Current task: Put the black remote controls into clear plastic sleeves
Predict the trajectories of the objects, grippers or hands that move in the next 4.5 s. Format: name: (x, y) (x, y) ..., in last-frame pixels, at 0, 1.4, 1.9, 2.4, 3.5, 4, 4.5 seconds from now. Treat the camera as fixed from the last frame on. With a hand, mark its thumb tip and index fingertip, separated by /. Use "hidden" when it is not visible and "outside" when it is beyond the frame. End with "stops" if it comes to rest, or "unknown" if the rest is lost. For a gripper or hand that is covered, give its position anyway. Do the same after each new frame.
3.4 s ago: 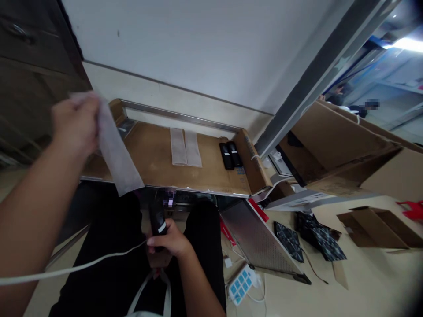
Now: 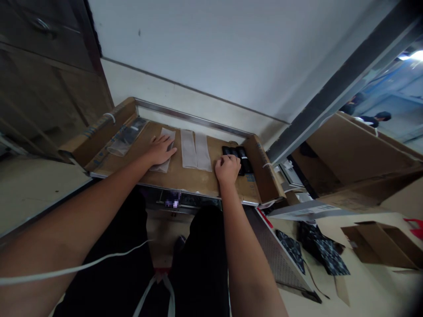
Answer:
clear plastic sleeve: (163, 151) (171, 148) stops
left hand: (175, 149)/(174, 140) (185, 146)/(181, 137) (190, 147)/(187, 137) (183, 137)/(183, 131) (183, 140)/(183, 134) (182, 140)/(181, 134) (164, 130)/(165, 125)
right hand: (222, 161)/(220, 158) (215, 157)/(214, 158) (210, 158)/(205, 158) (218, 158)/(216, 157) (223, 164)/(223, 159) (222, 166)/(222, 159) (222, 162)/(224, 155)

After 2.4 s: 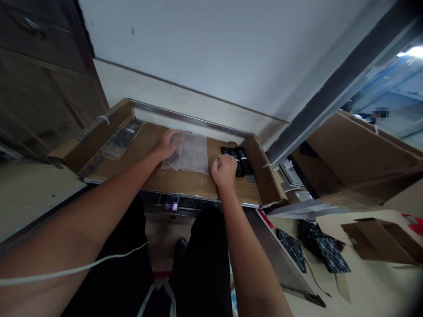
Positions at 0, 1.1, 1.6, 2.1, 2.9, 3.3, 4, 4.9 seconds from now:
black remote control: (124, 137) (124, 137) (124, 137) (124, 137) (134, 149) (110, 211) (134, 232) (140, 240)
clear plastic sleeve: (122, 141) (122, 141) (122, 141) (122, 141) (131, 152) (111, 209) (134, 229) (139, 227)
left hand: (180, 138)/(180, 133) (181, 142)/(181, 136) (180, 142)/(179, 135) (161, 132)/(162, 126) (149, 146)/(141, 145) (117, 192)/(113, 188) (119, 204)/(130, 205) (130, 207)/(135, 204)
right hand: (217, 160)/(215, 159) (222, 165)/(222, 160) (222, 167)/(222, 160) (221, 164)/(223, 157) (221, 162)/(222, 157) (154, 209)/(158, 197) (131, 264)/(133, 254) (130, 271)/(128, 258)

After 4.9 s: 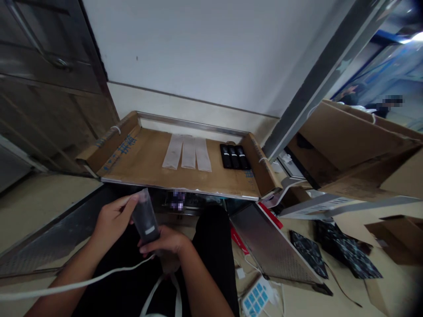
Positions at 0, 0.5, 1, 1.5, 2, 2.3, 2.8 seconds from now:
black remote control: (148, 226) (150, 233) (157, 226) (184, 238) (184, 222) (206, 197) (217, 160)
clear plastic sleeve: (147, 219) (145, 217) (161, 180) (172, 154) stops
right hand: (140, 254)/(139, 246) (139, 259)/(138, 247) (144, 251)/(147, 243) (169, 255)/(173, 250) (171, 233)/(177, 234) (193, 204)/(204, 204) (212, 160)/(224, 156)

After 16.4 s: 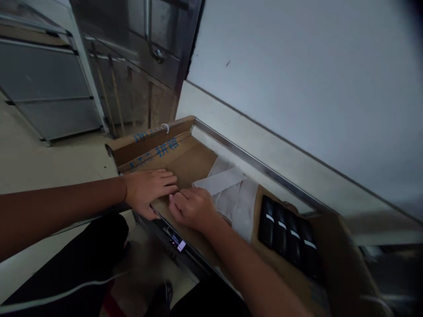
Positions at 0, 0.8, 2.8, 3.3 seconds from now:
right hand: (173, 197)/(179, 206) (230, 177)/(234, 195) (234, 179)/(239, 196) (238, 178)/(242, 194)

